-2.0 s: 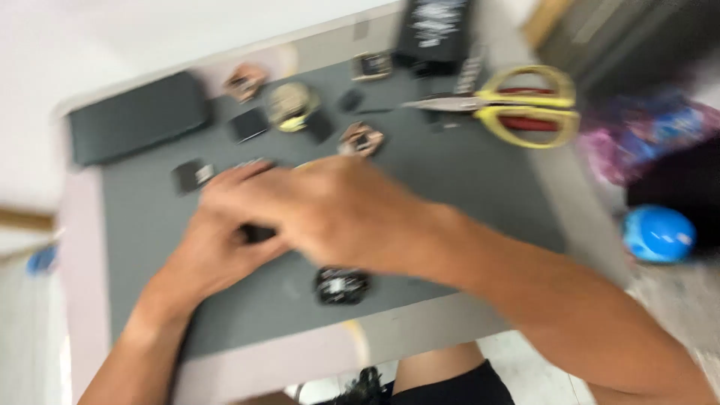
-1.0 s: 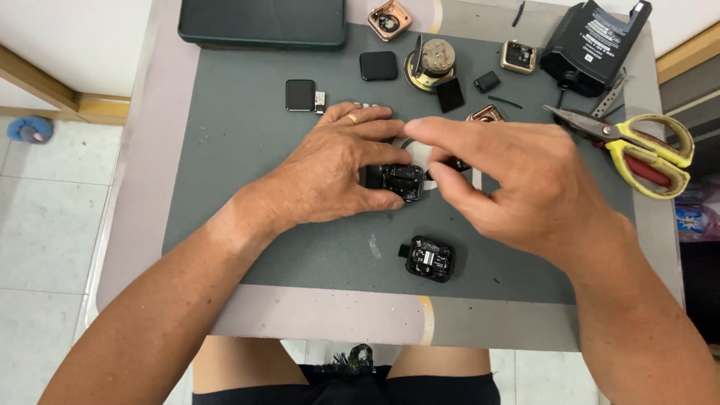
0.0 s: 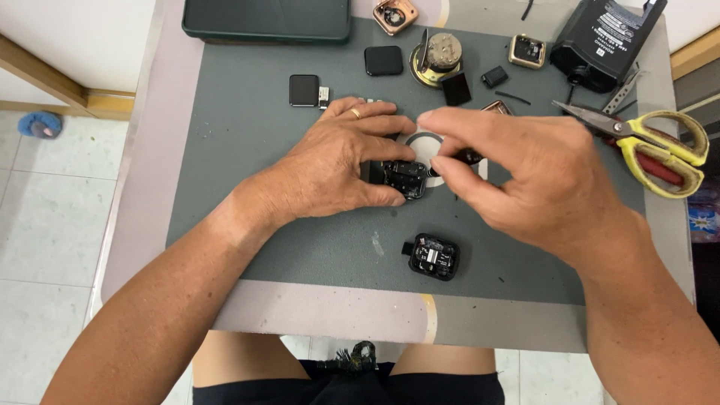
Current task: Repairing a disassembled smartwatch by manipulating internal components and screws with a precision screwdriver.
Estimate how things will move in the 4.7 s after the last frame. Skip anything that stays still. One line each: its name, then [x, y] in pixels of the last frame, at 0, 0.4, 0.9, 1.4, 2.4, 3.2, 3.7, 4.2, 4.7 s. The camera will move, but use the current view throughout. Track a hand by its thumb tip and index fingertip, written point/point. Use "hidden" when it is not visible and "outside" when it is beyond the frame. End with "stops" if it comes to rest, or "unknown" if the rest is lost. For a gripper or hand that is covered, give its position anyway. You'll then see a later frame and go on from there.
black precision screwdriver with yellow cap: [466, 156] [466, 156] [455, 167] [457, 166] [453, 166] [460, 161] [455, 169] [471, 164] [458, 163]
right hand: [445, 146]/[430, 119] [449, 146]/[431, 120] [447, 156]/[418, 134] [452, 150]/[415, 132] [448, 157]/[411, 132] [439, 161]/[420, 122] [441, 159]/[412, 126] [433, 159]/[438, 116] [451, 153]/[418, 125]

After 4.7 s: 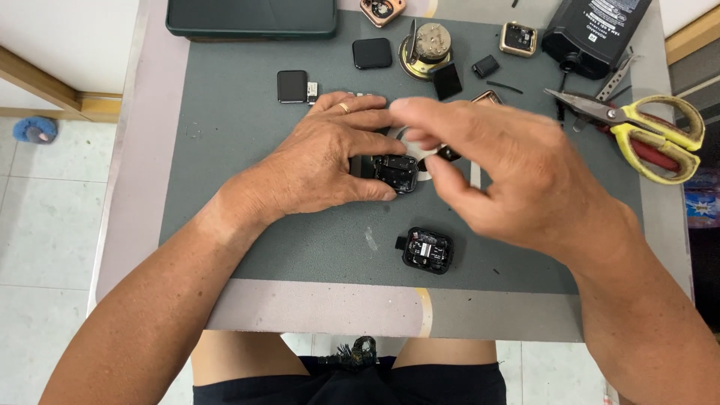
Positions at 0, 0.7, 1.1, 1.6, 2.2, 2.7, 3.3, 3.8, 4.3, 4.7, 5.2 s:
black precision screwdriver with yellow cap: [447, 153] [445, 157] [486, 123] [498, 112] [497, 114] [446, 156] [491, 116] [498, 121] [454, 154] [451, 154] [445, 156]
left hand: [391, 203]/[407, 152] [391, 203]/[408, 152] [392, 200]/[415, 152] [394, 203]/[419, 154] [394, 196]/[412, 158] [392, 200]/[409, 150] [394, 197]/[416, 132] [391, 197]/[410, 150] [392, 197]/[404, 150] [392, 198]/[408, 151] [390, 197]/[410, 151]
right hand: [440, 143]/[403, 115] [444, 154]/[404, 117] [428, 144]/[406, 133] [443, 129]/[411, 109] [436, 127]/[415, 119] [443, 154]/[403, 116] [449, 143]/[403, 121] [433, 129]/[412, 123] [445, 138]/[418, 112] [447, 136]/[421, 124] [447, 145]/[410, 119]

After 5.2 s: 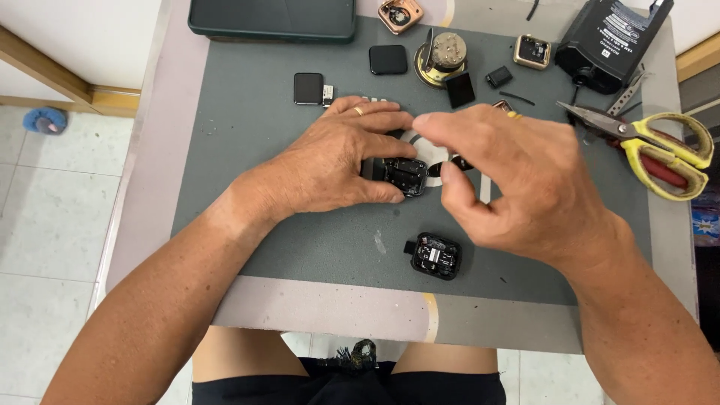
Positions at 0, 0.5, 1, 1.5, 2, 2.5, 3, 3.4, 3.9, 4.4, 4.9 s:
black precision screwdriver with yellow cap: [459, 163] [470, 155] [465, 160] [471, 157] [460, 165] [468, 161] [451, 166] [495, 131] [515, 132] [511, 131] [486, 138]
open black smartwatch body: [405, 175] [404, 176] [406, 175] [405, 175] [404, 174] [403, 174] [402, 173] [389, 176] [381, 173] [374, 175] [388, 177]
left hand: [399, 202]/[421, 157] [395, 206]/[419, 155] [396, 208]/[422, 156] [392, 203]/[421, 154] [391, 203]/[423, 155] [391, 201]/[421, 153] [391, 198]/[425, 152] [393, 194]/[421, 134] [398, 195]/[420, 141] [393, 199]/[411, 137] [406, 195]/[419, 163]
right hand: [461, 153]/[426, 126] [448, 135]/[438, 114] [459, 153]/[426, 124] [459, 133]/[437, 118] [452, 146]/[423, 130] [446, 136]/[435, 126] [449, 155]/[416, 132] [463, 157]/[412, 147] [476, 139]/[442, 143] [474, 152]/[438, 142] [444, 161]/[418, 151]

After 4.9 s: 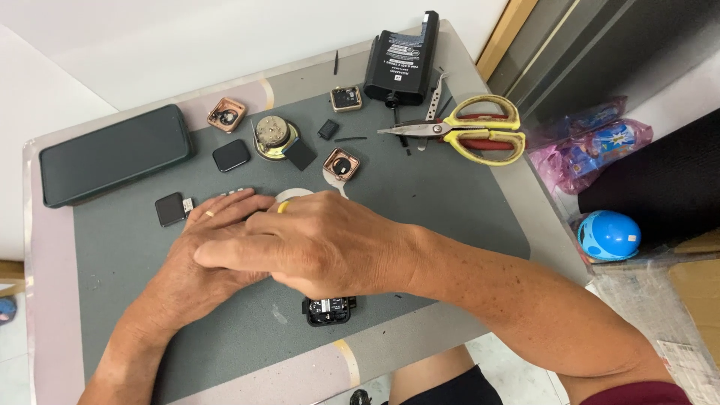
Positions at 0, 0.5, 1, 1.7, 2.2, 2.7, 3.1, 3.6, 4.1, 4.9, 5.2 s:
black precision screwdriver with yellow cap: [282, 207] [290, 239] [272, 233] [275, 235] [277, 234] [278, 227] [271, 237] [278, 230] [278, 213] [282, 210] [279, 216]
open black smartwatch body: [261, 252] [273, 248] [274, 247] [277, 248] [276, 248] [276, 247] [273, 248] [275, 247] [235, 256] [239, 258] [250, 255]
right hand: [265, 236]/[208, 253] [253, 223]/[225, 226] [269, 219]/[224, 218] [269, 220]/[227, 228] [263, 226]/[230, 225] [278, 222]/[224, 217] [268, 226]/[223, 231] [265, 215]/[233, 223] [265, 251]/[214, 267] [243, 235]/[206, 250] [272, 245]/[202, 264]

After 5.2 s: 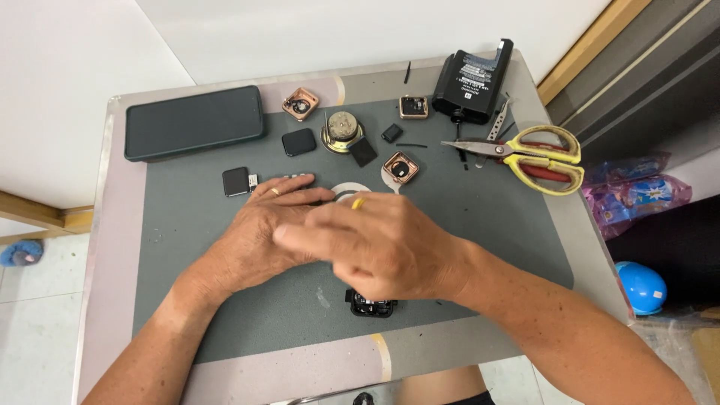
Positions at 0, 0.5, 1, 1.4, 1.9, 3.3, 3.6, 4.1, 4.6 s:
black precision screwdriver with yellow cap: [358, 204] [369, 191] [353, 218] [359, 205] [360, 216] [351, 224] [354, 221] [345, 231] [350, 229]
open black smartwatch body: [305, 238] [324, 237] [326, 237] [324, 240] [313, 227] [323, 238] stops
right hand: [341, 230]/[289, 233] [334, 208]/[307, 209] [351, 206]/[312, 194] [346, 232]/[298, 237] [314, 225]/[284, 231] [332, 209]/[313, 204] [334, 203]/[313, 197] [339, 215]/[301, 210] [337, 206]/[309, 205]

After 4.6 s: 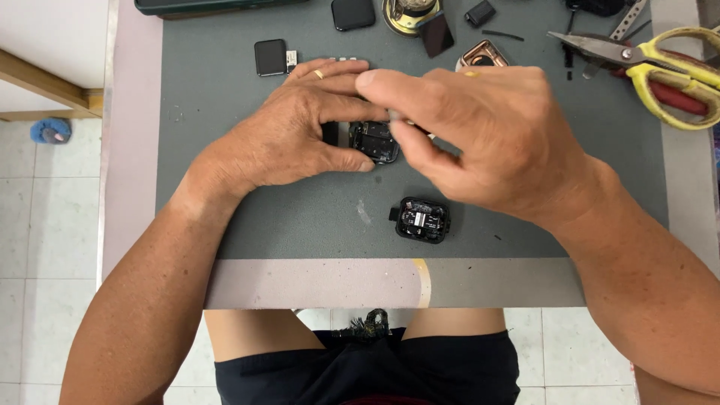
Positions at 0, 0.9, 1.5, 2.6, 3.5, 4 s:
black precision screwdriver with yellow cap: [425, 132] [458, 108] [457, 114] [435, 109] [440, 95] [439, 107]
open black smartwatch body: [375, 142] [355, 131] [357, 137] [377, 140] [381, 133] [379, 131]
left hand: [371, 175]/[395, 119] [369, 152]/[392, 126] [368, 156]/[390, 123] [379, 170]/[388, 116] [383, 160]/[384, 112] [377, 161]/[386, 111]
right hand: [410, 99]/[378, 87] [402, 111]/[359, 114] [392, 145]/[352, 140] [404, 90]/[388, 63] [419, 75]/[400, 35] [407, 78]/[396, 69]

